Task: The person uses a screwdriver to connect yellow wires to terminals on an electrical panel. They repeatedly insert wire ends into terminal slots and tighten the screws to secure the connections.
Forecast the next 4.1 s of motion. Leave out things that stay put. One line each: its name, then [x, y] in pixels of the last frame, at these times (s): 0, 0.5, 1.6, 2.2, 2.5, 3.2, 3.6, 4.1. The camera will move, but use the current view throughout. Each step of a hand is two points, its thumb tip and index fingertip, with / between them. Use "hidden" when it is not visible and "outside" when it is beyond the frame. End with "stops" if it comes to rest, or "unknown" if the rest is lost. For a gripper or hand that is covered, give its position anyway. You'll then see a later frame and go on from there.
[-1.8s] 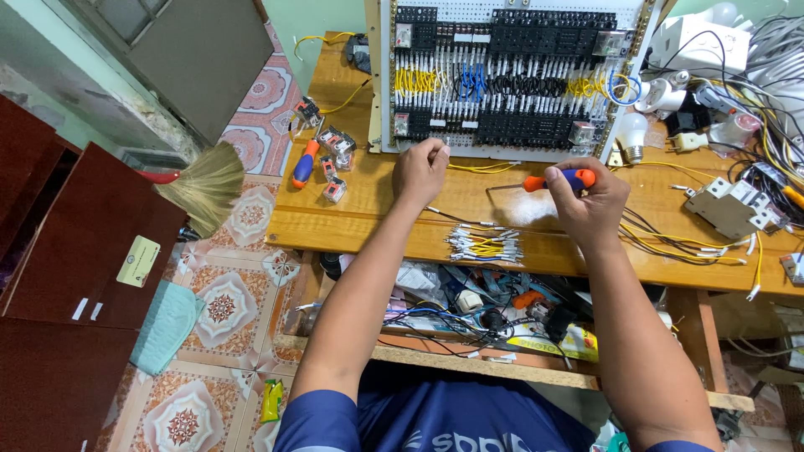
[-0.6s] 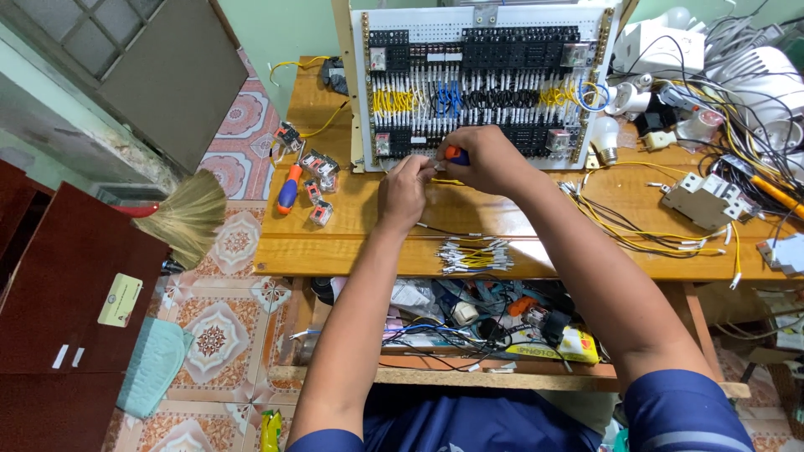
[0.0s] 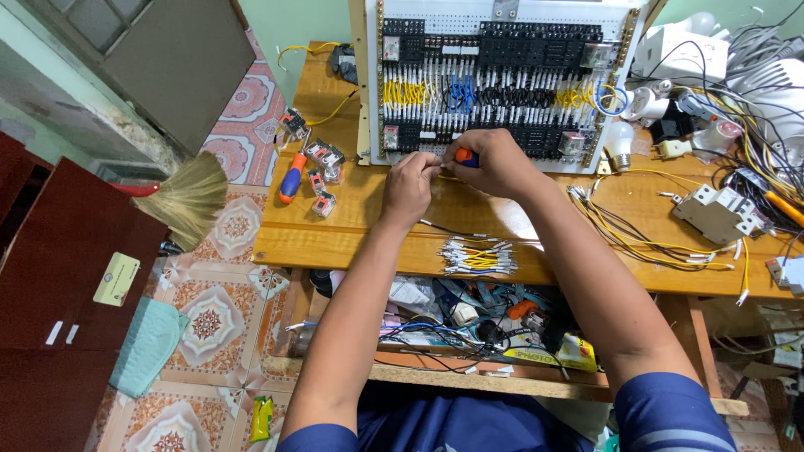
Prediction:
orange and blue screwdriver: [465, 157] [472, 163] [490, 141] [469, 155] [458, 159] [442, 153] [435, 151] [451, 143]
left hand: [440, 166]/[440, 168] [442, 167]/[442, 167] [431, 165]/[430, 167] [431, 168]/[428, 179] [430, 166]/[429, 181] [432, 168]/[429, 172] stops
right hand: [450, 168]/[449, 161] [453, 169]/[453, 162] [482, 141]/[468, 128] [449, 162]/[453, 150] [442, 166]/[449, 155] [438, 178]/[433, 169] [438, 169]/[438, 157] [462, 163]/[447, 151]

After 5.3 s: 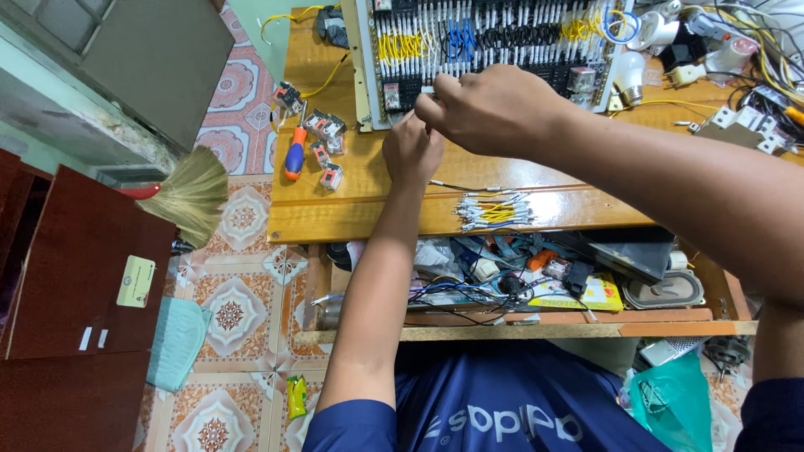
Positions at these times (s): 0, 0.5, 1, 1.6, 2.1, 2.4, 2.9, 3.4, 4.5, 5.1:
orange and blue screwdriver: hidden hidden hidden [443, 96] hidden hidden hidden [427, 137] [449, 126] [445, 158]
left hand: [433, 120]/[431, 130] [432, 124]/[428, 134] [432, 123]/[427, 134] [432, 120]/[432, 129] [440, 120]/[435, 124] [430, 119]/[429, 130] [433, 120]/[428, 131] [429, 132]/[426, 133] [396, 142]/[393, 130] [402, 145]/[394, 131]
right hand: [447, 111]/[445, 107] [442, 108]/[443, 103] [441, 111]/[438, 105] [444, 110]/[445, 99] [429, 113]/[452, 110] [439, 115]/[444, 115] [446, 110]/[451, 109] [423, 132]/[429, 121] [436, 134]/[431, 111] [450, 183]/[441, 172]

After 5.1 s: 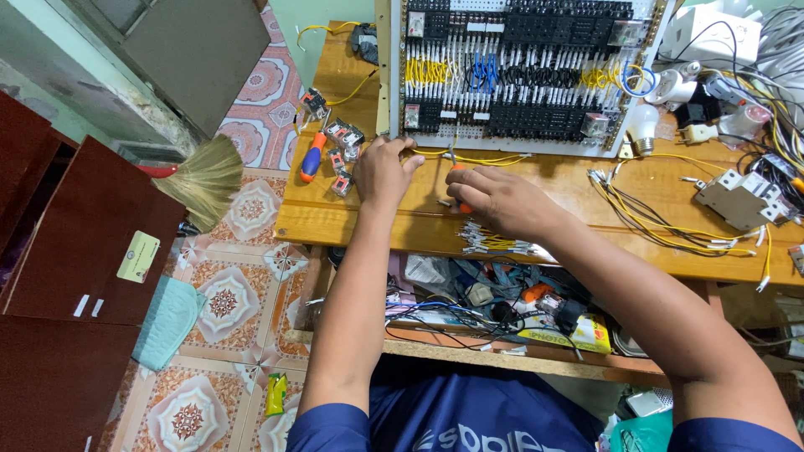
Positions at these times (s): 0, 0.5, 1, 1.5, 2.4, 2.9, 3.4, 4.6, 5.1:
orange and blue screwdriver: [459, 180] [455, 177] [502, 186] [625, 203] [596, 235] [565, 241] [563, 242] [600, 231] [590, 233]
yellow wire with white ferrules: [490, 159] [490, 159] [490, 159] [502, 161] [554, 203] [558, 218] [557, 220] [448, 179] [428, 186]
left hand: [418, 161]/[413, 147] [413, 154]/[409, 146] [421, 158]/[417, 149] [467, 172]/[475, 157] [526, 198]/[536, 203] [546, 206]/[542, 175] [542, 199]/[543, 191] [429, 139]/[431, 130] [412, 150]/[411, 146]
right hand: [459, 204]/[452, 192] [452, 204]/[448, 185] [490, 204]/[494, 185] [640, 220]/[641, 198] [568, 221]/[579, 204] [551, 235]/[560, 231] [554, 235]/[560, 234] [576, 216]/[584, 211] [566, 219]/[573, 218]

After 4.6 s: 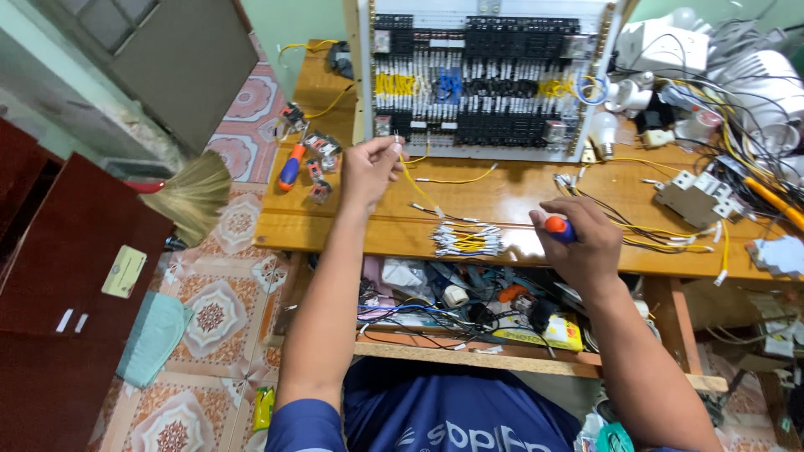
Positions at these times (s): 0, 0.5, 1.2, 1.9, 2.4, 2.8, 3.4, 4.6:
orange and blue screwdriver: [558, 229] [549, 230] [544, 232] [545, 232] [536, 238] [551, 227] [401, 159] hidden
yellow wire with white ferrules: [413, 182] [396, 190] [393, 189] [392, 189] [391, 188] [387, 186] [388, 188] [394, 193]
left hand: [398, 146]/[400, 138] [384, 158]/[383, 154] [384, 155]/[384, 154] [386, 155]/[386, 153] [386, 155]/[383, 154] [384, 149]/[379, 152] [386, 152]/[379, 149] [382, 156]/[379, 146]
right hand: [536, 215]/[542, 210] [527, 218]/[532, 217] [522, 221]/[527, 223] [524, 221]/[527, 226] [514, 227]/[518, 227] [508, 226]/[523, 199] [401, 165]/[401, 156] [377, 166]/[372, 162]

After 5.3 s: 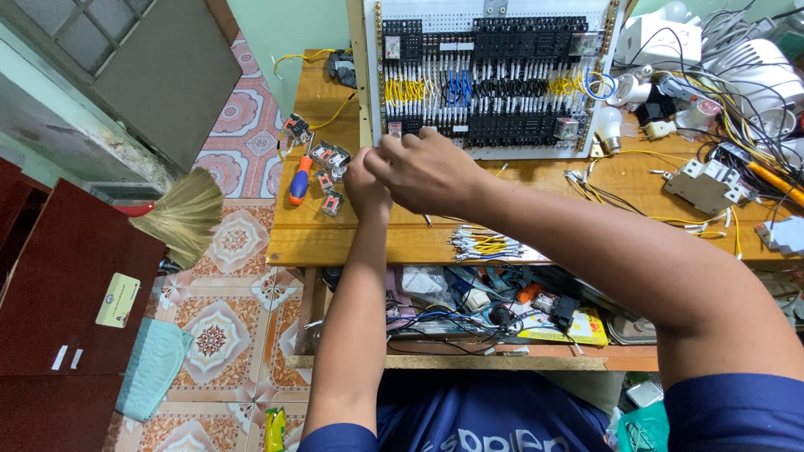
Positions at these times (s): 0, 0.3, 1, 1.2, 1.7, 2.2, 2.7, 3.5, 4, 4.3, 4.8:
orange and blue screwdriver: hidden hidden [373, 178] [395, 163] [453, 171] [470, 156] [467, 170] [478, 157] stops
yellow wire with white ferrules: [426, 217] [426, 218] [423, 196] [422, 189] [420, 171] [431, 165] [439, 167] [451, 158] stops
left hand: [387, 162]/[386, 160] [387, 161]/[388, 158] [387, 164]/[388, 163] [393, 165]/[394, 169] [404, 164]/[395, 164] [415, 165]/[412, 162] [442, 173]/[439, 164] [449, 157]/[449, 155] [456, 160]/[453, 160] stops
right hand: [390, 175]/[380, 165] [391, 173]/[383, 164] [368, 184]/[372, 162] [379, 162]/[387, 157] [449, 182]/[447, 172] [463, 165]/[458, 158] [459, 170]/[457, 158] [467, 150]/[466, 144] [464, 157]/[461, 150] stops

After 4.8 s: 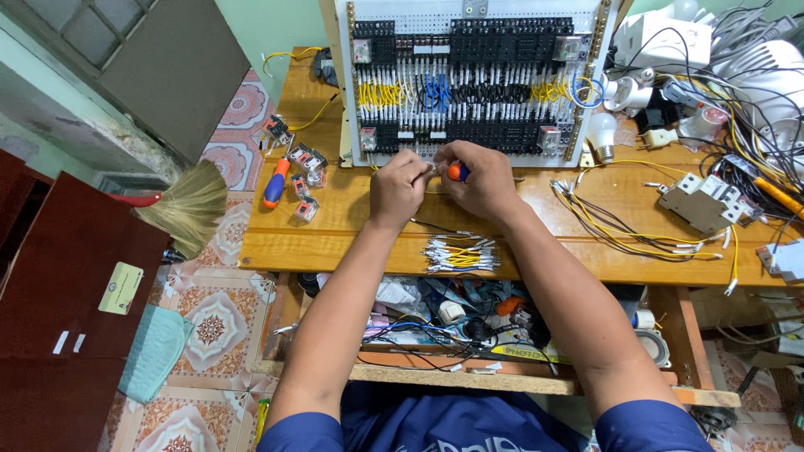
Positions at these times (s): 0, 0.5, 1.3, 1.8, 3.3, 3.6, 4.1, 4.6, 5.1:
orange and blue screwdriver: [456, 172] [458, 170] [462, 169] [466, 164] [452, 174] [473, 169] [450, 165] [444, 166] hidden
yellow wire with white ferrules: [427, 173] [427, 170] [429, 169] [416, 162] [419, 159] [417, 159] [419, 155] [419, 156] hidden
right hand: [442, 171]/[442, 162] [446, 165]/[442, 160] [450, 162]/[448, 157] [454, 154]/[452, 145] [450, 176]/[435, 157] [446, 161]/[448, 155] [431, 176]/[444, 157] [421, 175]/[435, 158] [423, 177]/[432, 172]

